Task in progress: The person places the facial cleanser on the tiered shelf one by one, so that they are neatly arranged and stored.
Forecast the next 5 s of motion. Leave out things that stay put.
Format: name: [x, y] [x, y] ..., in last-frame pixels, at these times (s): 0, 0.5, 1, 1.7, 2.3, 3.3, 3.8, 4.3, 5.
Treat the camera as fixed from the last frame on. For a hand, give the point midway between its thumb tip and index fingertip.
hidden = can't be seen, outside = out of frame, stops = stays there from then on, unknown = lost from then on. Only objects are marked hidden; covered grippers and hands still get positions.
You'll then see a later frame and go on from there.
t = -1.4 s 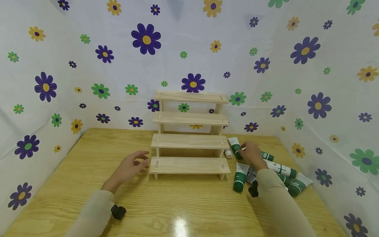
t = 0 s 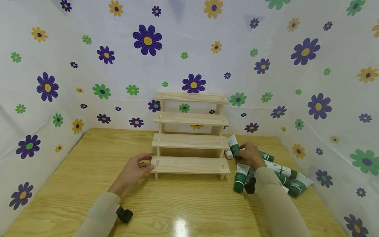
white and green cleanser tube: [235, 147] [237, 140] [242, 125] [243, 106] [228, 91] [206, 88] [195, 85] [185, 84] [177, 83]
right hand: [238, 150] [240, 145] [244, 131] [244, 114] [229, 100] [208, 97] [197, 93] [188, 92] [180, 90]

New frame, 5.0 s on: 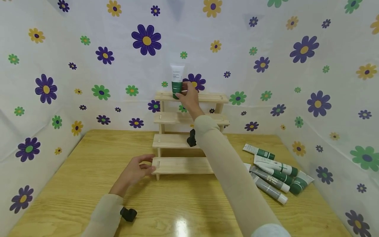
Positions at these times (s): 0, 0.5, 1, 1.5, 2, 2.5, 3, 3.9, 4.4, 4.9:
right hand: [180, 90] [177, 89] [176, 89] [180, 89] [191, 102] [220, 134] [235, 155] [242, 167] [243, 168] [240, 171]

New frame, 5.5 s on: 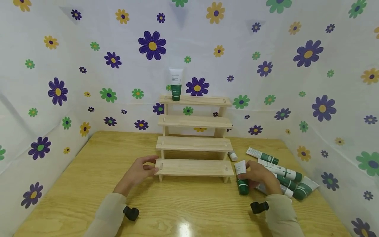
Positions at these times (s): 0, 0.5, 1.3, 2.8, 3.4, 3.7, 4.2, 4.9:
white and green cleanser tube: [242, 178] [243, 169] [246, 160] [236, 120] [228, 110] [223, 106] [216, 97] [206, 88]
right hand: [242, 172] [244, 163] [247, 154] [237, 116] [229, 107] [225, 102] [218, 95] [208, 88]

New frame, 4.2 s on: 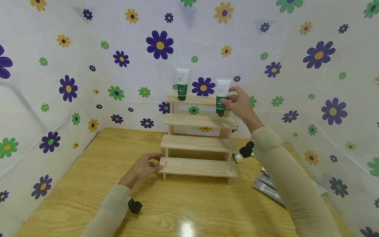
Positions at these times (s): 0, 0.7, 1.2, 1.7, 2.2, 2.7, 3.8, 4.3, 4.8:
white and green cleanser tube: [221, 97] [213, 88] [207, 87] [204, 86] stops
right hand: [224, 96] [215, 88] [210, 89] [206, 89] [205, 89] [205, 90] [205, 90] [210, 90] [229, 99]

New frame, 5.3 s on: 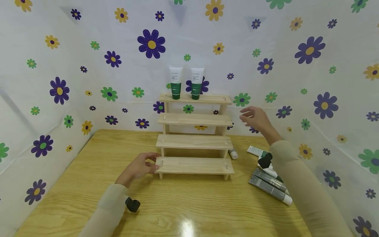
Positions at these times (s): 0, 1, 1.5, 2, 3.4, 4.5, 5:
white and green cleanser tube: [260, 153] [260, 153] [264, 154] hidden [261, 134] [245, 101] [234, 93]
right hand: [240, 114] [265, 151] [267, 153] unknown

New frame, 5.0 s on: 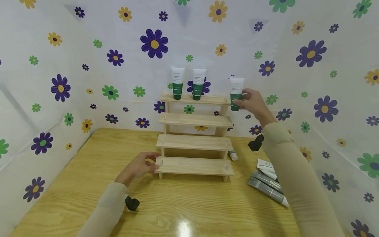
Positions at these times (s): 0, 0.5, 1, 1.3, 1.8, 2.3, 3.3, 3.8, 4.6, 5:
white and green cleanser tube: [236, 94] [225, 89] [221, 88] [220, 88] [218, 86] stops
right hand: [235, 97] [226, 93] [222, 91] [220, 91] [219, 89] [217, 89] [218, 91] [220, 93] [237, 103] [237, 118]

